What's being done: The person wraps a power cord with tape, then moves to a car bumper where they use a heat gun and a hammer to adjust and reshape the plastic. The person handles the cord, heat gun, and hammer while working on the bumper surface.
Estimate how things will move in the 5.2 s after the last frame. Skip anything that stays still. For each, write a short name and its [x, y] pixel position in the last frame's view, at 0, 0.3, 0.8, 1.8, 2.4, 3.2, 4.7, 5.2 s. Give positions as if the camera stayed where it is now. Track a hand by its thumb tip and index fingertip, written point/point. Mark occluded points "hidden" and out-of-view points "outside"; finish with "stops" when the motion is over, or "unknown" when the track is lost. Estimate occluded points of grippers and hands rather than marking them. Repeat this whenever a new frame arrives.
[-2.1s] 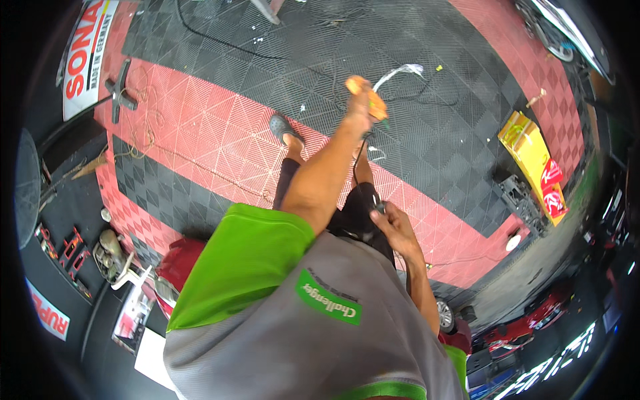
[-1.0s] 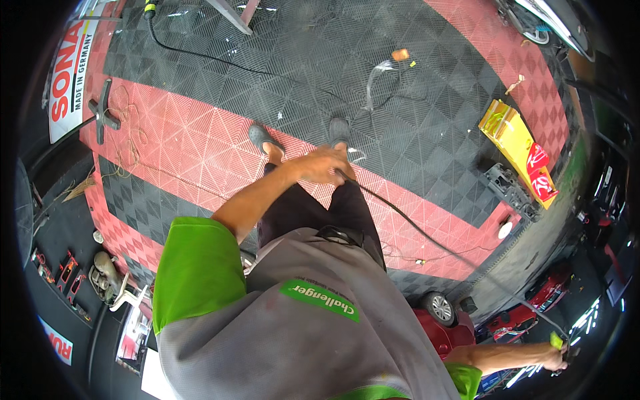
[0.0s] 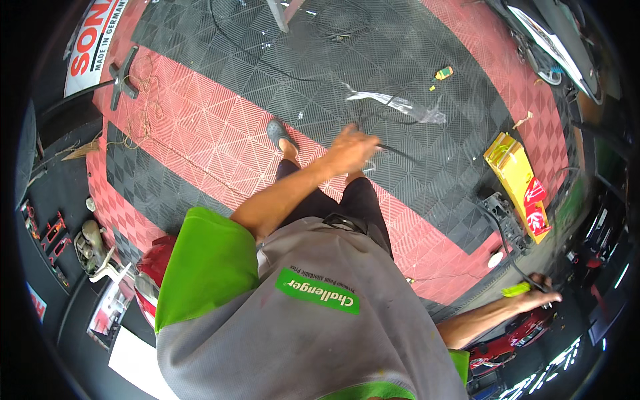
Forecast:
black extension cord with orange socket: [495, 235] [456, 193] [555, 294] [558, 266] [590, 232] [402, 57] [408, 45] [394, 46]
yellow-green tape strip: [516, 290] [432, 256] [532, 312] [505, 336] [472, 197] [426, 112] [404, 90] [407, 104]
left hand: [376, 152]/[374, 146] [446, 223]/[442, 211] [360, 156]/[346, 157] [328, 109]/[323, 97] [359, 75]/[349, 88] [416, 82]/[415, 66] [387, 58]/[382, 53] [350, 94]/[351, 80]
right hand: [561, 296]/[549, 276] [475, 211]/[453, 202] [565, 324]/[568, 308] unknown

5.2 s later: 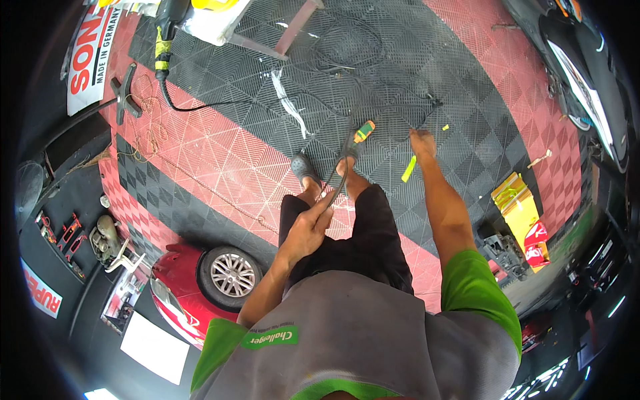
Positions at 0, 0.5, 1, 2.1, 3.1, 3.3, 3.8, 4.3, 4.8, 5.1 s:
black extension cord with orange socket: [400, 115] [388, 87] [384, 83] [366, 104] [127, 320] [119, 309] [87, 271] [71, 258] [79, 253] [84, 267]
black polisher power cord: [348, 48] [348, 48] [354, 50] [363, 61] hidden hidden hidden hidden hidden hidden
yellow-green tape strip: [409, 169] hidden hidden [419, 96] [170, 331] [136, 313] [88, 295] [67, 264] [78, 266] [82, 266]
left hand: [330, 213]/[335, 191] [273, 181]/[267, 169] [267, 171]/[262, 163] [270, 189]/[268, 185] [149, 330]/[139, 325] [131, 308]/[126, 305] [126, 250]/[129, 247] [117, 240]/[121, 237] [124, 263]/[124, 260] [128, 277]/[128, 274]
right hand: [410, 130]/[419, 133] [335, 81]/[356, 64] [338, 75]/[343, 68] [381, 59]/[393, 46] [136, 317]/[132, 296] [109, 312]/[106, 300] [76, 300]/[75, 296] [56, 275]/[55, 273] [66, 250]/[66, 247] [78, 269]/[78, 268]

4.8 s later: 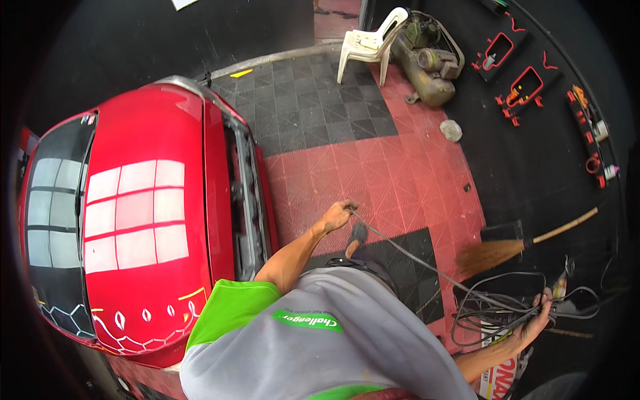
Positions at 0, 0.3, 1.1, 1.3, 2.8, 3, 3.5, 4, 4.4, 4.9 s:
black extension cord with orange socket: [500, 310] [507, 164] [390, 22] [379, 11] outside outside outside outside outside outside
yellow-green tape strip: [508, 329] [517, 195] hidden hidden [411, 13] hidden hidden hidden hidden hidden
left hand: [351, 210]/[355, 207] [334, 124]/[336, 125] [324, 19]/[327, 23] [325, 8]/[328, 11] outside outside outside outside outside outside
right hand: [548, 298]/[548, 291] [537, 145]/[535, 144] [395, 18]/[393, 19] [385, 6]/[383, 8] [412, 10]/[418, 12] [390, 15]/[392, 17] outside outside outside outside

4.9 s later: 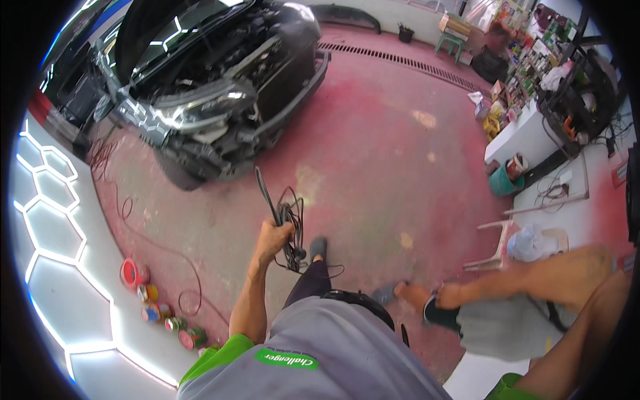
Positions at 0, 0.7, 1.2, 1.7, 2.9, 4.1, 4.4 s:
black extension cord with orange socket: [288, 228] [370, 97] [395, 58] [400, 44] [377, 10] [321, 3] [318, 10]
left hand: [291, 225]/[291, 229] [373, 96]/[371, 100] [402, 61]/[398, 61] [393, 39]/[394, 41] [302, 11]/[304, 12] [277, 24]/[278, 24] [283, 32]/[282, 34]
right hand: [522, 226]/[528, 223] [478, 218]/[485, 225] [416, 50]/[418, 56] [402, 42]/[401, 44] [405, 27]/[405, 28] [343, 10]/[344, 11] [332, 8]/[334, 11]

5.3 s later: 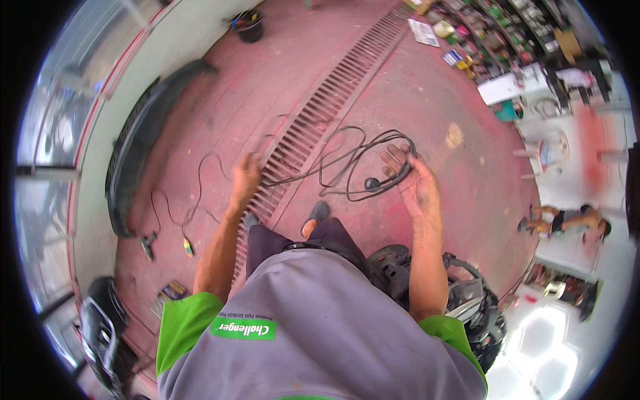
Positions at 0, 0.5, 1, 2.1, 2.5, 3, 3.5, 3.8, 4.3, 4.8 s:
black extension cord with orange socket: [360, 165] [435, 147] [488, 183] [520, 215] [560, 217] [557, 218] [560, 184] [561, 174] [563, 169] [571, 152]
left hand: [260, 158]/[258, 154] [428, 162]/[429, 152] [384, 109]/[366, 91] [518, 140]/[513, 139] [574, 152]/[578, 143] [537, 177]/[533, 175] [561, 179]/[559, 178] [563, 169]/[562, 168] [565, 171]/[564, 169] [551, 173]/[547, 173]
right hand: [417, 156]/[405, 148] [458, 145]/[452, 143] [514, 186]/[509, 181] [526, 296]/[524, 291] [547, 273]/[544, 270] [556, 216]/[557, 214] [561, 194]/[561, 190] [565, 181]/[561, 181] [568, 161]/[564, 159] [588, 138]/[586, 136]

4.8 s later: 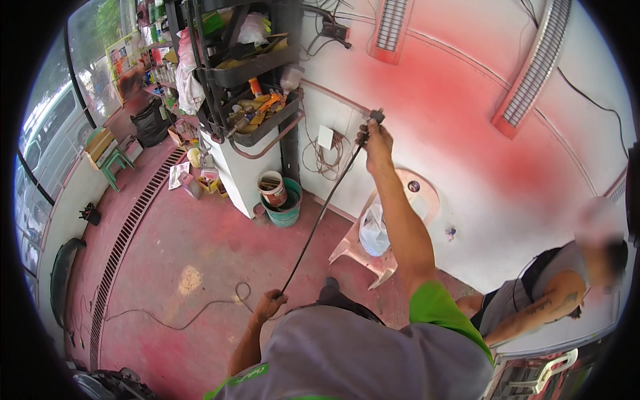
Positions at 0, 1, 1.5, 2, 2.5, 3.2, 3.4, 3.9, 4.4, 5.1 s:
black extension cord with orange socket: [322, 215] [283, 148] [275, 140] [278, 133] [280, 133] [291, 116] [295, 106] [300, 99] [302, 152] [205, 344]
left hand: [286, 297]/[284, 298] [270, 234]/[270, 237] [266, 227]/[267, 231] [270, 217]/[271, 222] [273, 214]/[273, 220] [274, 220]/[274, 225] [279, 213]/[279, 218] [295, 205]/[295, 211] [303, 202]/[298, 196] [319, 376]/[319, 376]
right hand: [371, 121]/[365, 124] [327, 41]/[321, 46] [329, 38]/[321, 42] [334, 34]/[323, 40] [333, 35]/[330, 37] [337, 36]/[343, 36] [333, 23]/[334, 19] [335, 36]/[327, 31] [334, 61]/[331, 52] [255, 282]/[246, 280]

